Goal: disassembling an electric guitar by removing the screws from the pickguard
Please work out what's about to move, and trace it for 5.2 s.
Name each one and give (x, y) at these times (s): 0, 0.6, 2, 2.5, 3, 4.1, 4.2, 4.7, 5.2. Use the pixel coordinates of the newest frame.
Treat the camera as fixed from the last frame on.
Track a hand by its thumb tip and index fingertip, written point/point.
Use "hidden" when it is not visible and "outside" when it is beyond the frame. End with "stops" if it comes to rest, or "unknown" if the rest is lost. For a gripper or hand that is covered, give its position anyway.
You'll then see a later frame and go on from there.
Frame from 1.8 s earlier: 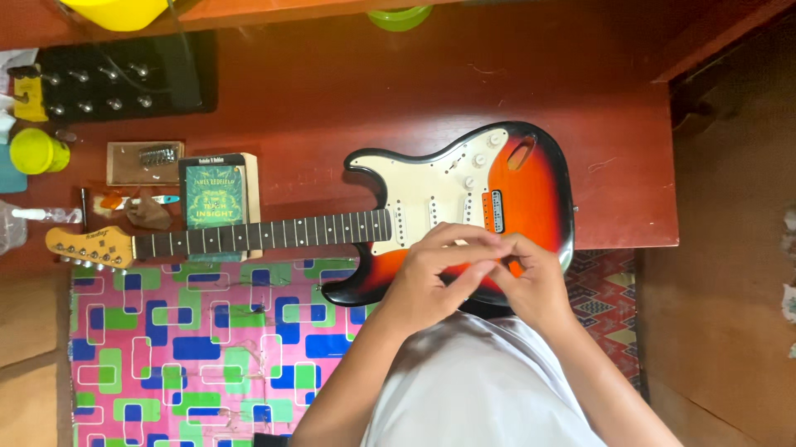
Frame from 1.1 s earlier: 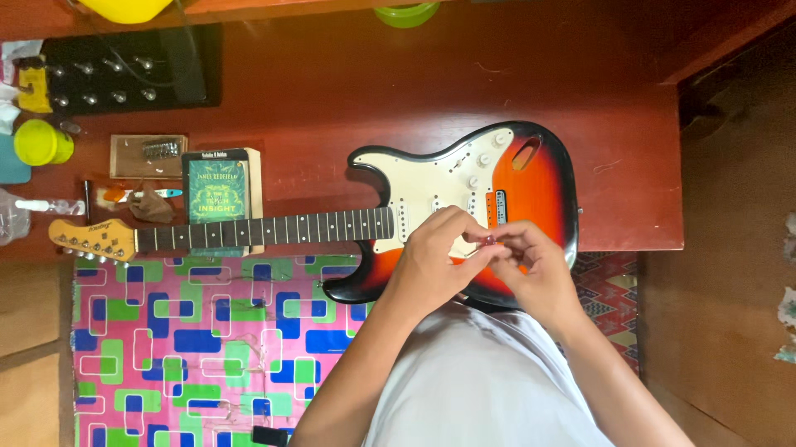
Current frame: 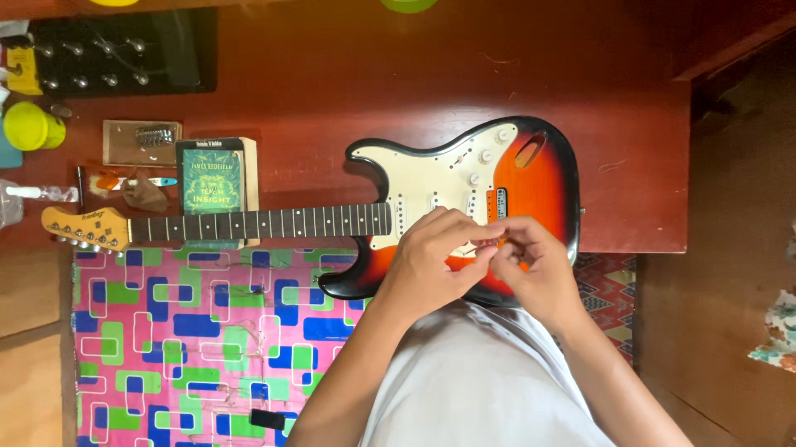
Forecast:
red-handled screwdriver: (488, 242) (485, 245) (491, 239) (493, 233) (439, 192) (337, 196) (363, 204) (494, 175) (516, 120)
small pickguard screw: hidden hidden hidden (460, 252) (258, 189) (202, 191) hidden hidden hidden
left hand: (496, 253)/(502, 236) (479, 291)/(438, 243) (462, 257)/(464, 254) (463, 255)/(460, 253) (263, 201)/(264, 194) (205, 199)/(183, 183) (205, 199)/(181, 185) (339, 183)/(333, 176) (455, 149)/(454, 139)
right hand: (493, 259)/(486, 231) (478, 251)/(472, 231) (487, 239)/(484, 224) (496, 230)/(493, 210) (457, 181)/(453, 176) (341, 194)/(351, 186) (371, 202)/(381, 190) (506, 164)/(506, 169) (529, 109)/(523, 116)

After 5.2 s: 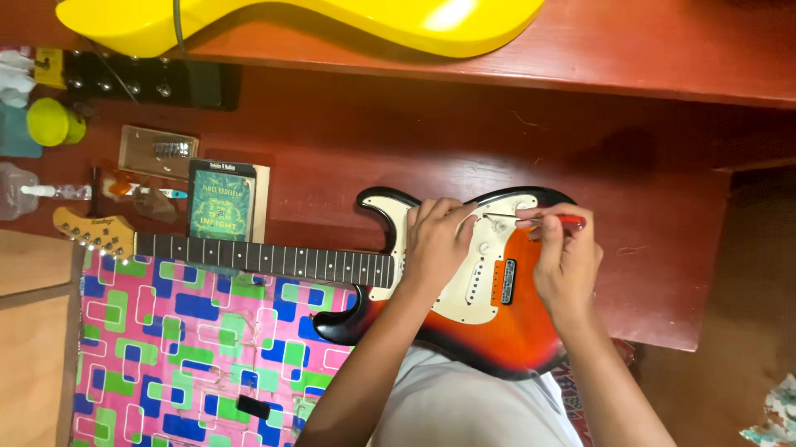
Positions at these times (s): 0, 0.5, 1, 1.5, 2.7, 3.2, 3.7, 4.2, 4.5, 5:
red-handled screwdriver: (540, 219) (537, 219) (541, 218) (527, 201) (508, 207) (514, 198) (517, 192) (514, 203) (517, 203) (527, 205)
left hand: (473, 219)/(473, 208) (479, 212)/(487, 205) (482, 227)/(492, 208) (481, 228)/(491, 210) (525, 219)/(527, 200) (529, 214)/(523, 186) (523, 207)/(534, 186) (523, 212)/(526, 192) (518, 214)/(527, 197) (489, 193)/(497, 190)
right hand: (555, 213)/(549, 214) (543, 217)/(541, 218) (552, 212)/(547, 215) (520, 195)/(527, 195) (518, 225)/(524, 196) (511, 203)/(518, 187) (519, 206)/(539, 180) (506, 208)/(522, 186) (512, 208)/(538, 181) (521, 211)/(534, 189)

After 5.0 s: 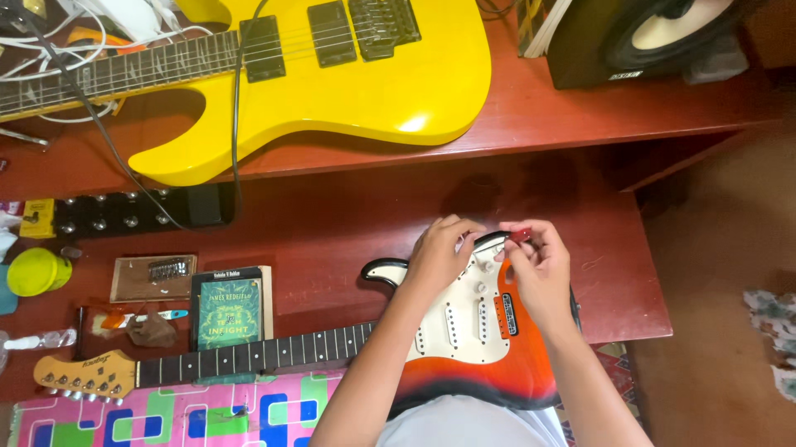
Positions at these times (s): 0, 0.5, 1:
left hand: (476, 238)/(482, 235) (471, 257)/(472, 257) (475, 257)/(471, 255)

